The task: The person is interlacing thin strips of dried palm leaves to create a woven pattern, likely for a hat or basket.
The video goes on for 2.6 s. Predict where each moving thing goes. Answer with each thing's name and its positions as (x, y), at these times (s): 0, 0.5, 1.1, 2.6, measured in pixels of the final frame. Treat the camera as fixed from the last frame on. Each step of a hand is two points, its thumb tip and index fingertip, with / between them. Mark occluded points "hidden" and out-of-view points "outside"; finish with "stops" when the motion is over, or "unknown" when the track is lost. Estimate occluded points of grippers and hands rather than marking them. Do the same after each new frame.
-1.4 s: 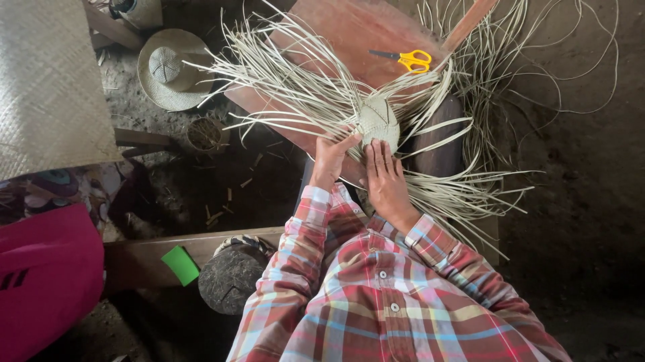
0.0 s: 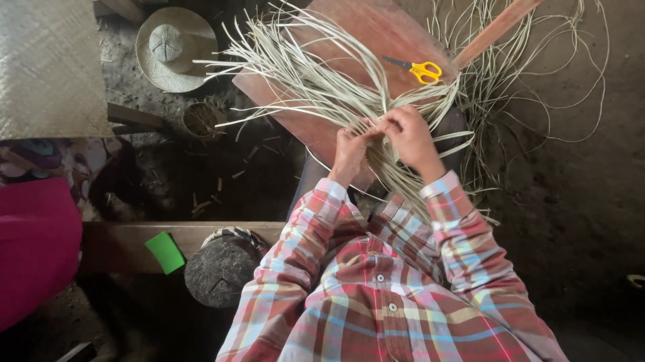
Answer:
left hand: (387, 127)/(377, 123) (378, 117)/(380, 123) (380, 118)/(376, 121) (363, 147)/(366, 144)
right hand: (379, 123)/(382, 122) (398, 137)/(405, 141) (383, 137)/(386, 148) (394, 141)/(382, 126)

